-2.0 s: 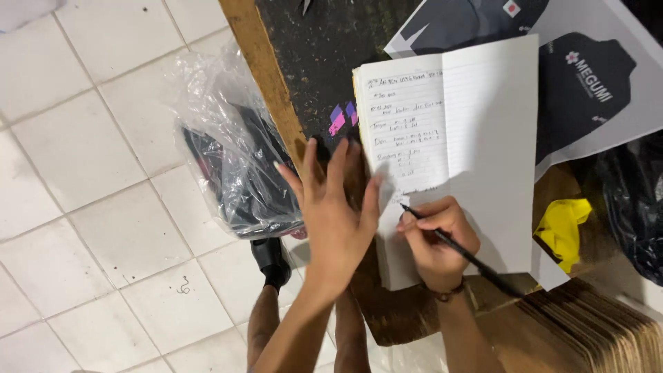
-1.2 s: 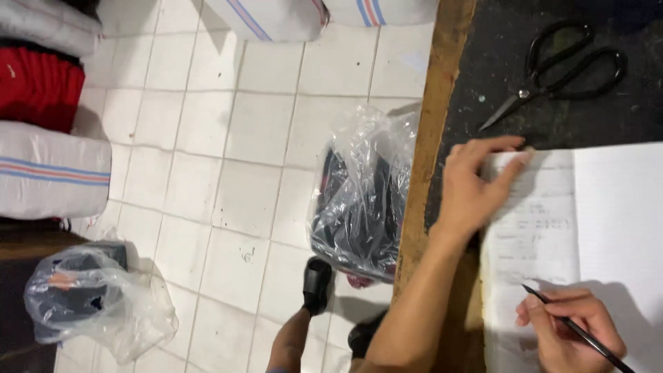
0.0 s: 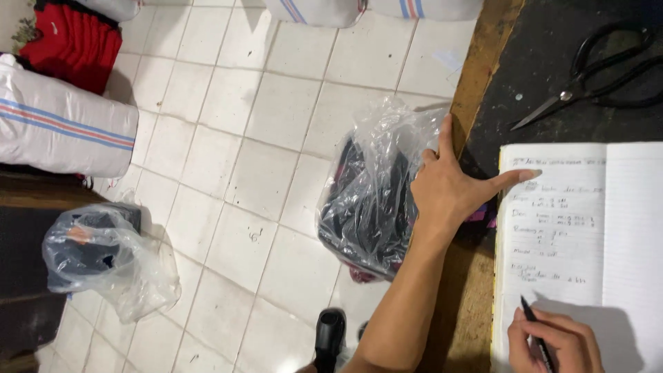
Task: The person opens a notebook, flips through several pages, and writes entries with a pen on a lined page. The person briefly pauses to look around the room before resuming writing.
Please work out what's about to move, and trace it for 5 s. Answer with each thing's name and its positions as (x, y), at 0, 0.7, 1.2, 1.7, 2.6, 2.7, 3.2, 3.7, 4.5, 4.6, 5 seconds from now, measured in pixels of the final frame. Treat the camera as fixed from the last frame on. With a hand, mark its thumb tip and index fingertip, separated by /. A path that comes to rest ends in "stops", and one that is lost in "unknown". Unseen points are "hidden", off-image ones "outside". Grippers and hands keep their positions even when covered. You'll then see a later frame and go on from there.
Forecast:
black pen: (538, 336) (556, 340) (554, 325) (517, 301) (513, 328) (513, 328) (516, 336) (515, 345) (567, 332) (564, 330) (561, 356)
open lined notebook: (596, 261) (609, 247) (604, 233) (587, 226) (590, 219) stops
left hand: (528, 172)/(443, 111) (520, 204)/(453, 108) (529, 207)/(461, 113) (492, 266)/(452, 138) (500, 265)/(453, 133) (500, 264)/(451, 133) (502, 268)/(453, 133) (498, 267)/(453, 132) (521, 271)/(460, 145) (534, 271)/(460, 144) (530, 275)/(460, 144)
right hand: (516, 312)/(523, 320) (524, 301)/(528, 310) (517, 285)/(528, 295) (495, 277)/(500, 281) (489, 316)/(507, 303) (482, 310)/(503, 304) (491, 320)/(514, 313) (490, 333)/(517, 318) (530, 300)/(540, 297) (530, 298)/(540, 298) (528, 338)/(556, 324)

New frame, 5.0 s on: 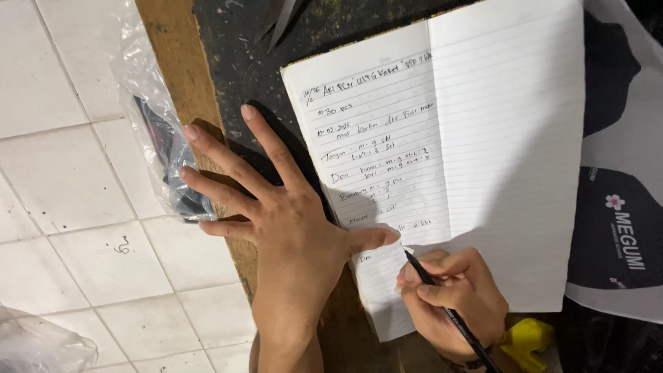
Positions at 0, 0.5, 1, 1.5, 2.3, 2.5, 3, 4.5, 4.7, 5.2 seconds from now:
black pen: (451, 311) (450, 309) (449, 308) (462, 306) (410, 325) (414, 322) (411, 319) (412, 316) (412, 318) (417, 319)
left hand: (401, 235)/(243, 117) (403, 235)/(247, 115) (402, 235)/(246, 115) (404, 234)/(247, 116) (379, 255)/(255, 114) (380, 251)/(255, 113) (374, 251)/(257, 114) (371, 251)/(259, 116) (373, 252)/(258, 115) (376, 248)/(258, 114)
right hand: (419, 298)/(439, 280) (411, 270)/(422, 289) (422, 293)/(440, 280) (424, 268)/(437, 283) (376, 297)/(383, 308) (378, 291)/(390, 302) (379, 289)/(392, 302) (382, 290)/(392, 296) (381, 290)/(390, 305) (386, 294)/(404, 297)

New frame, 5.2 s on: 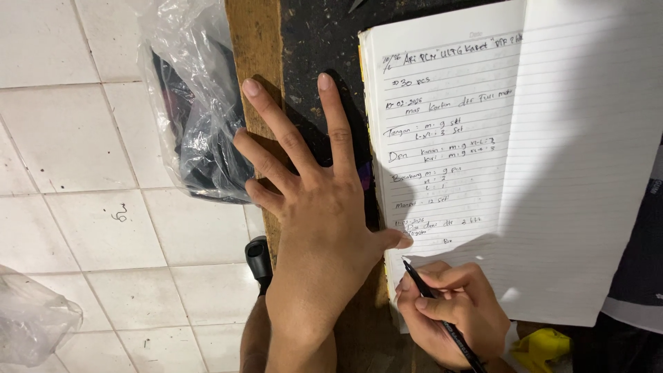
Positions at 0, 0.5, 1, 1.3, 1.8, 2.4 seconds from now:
black pen: (442, 316) (445, 320) (449, 318) (446, 318) (454, 318) (499, 320)
right hand: (410, 288)/(431, 292) (406, 280)/(424, 306) (409, 279)/(425, 302) (407, 279)/(422, 298) (418, 273)/(432, 303) (456, 274)/(471, 303)

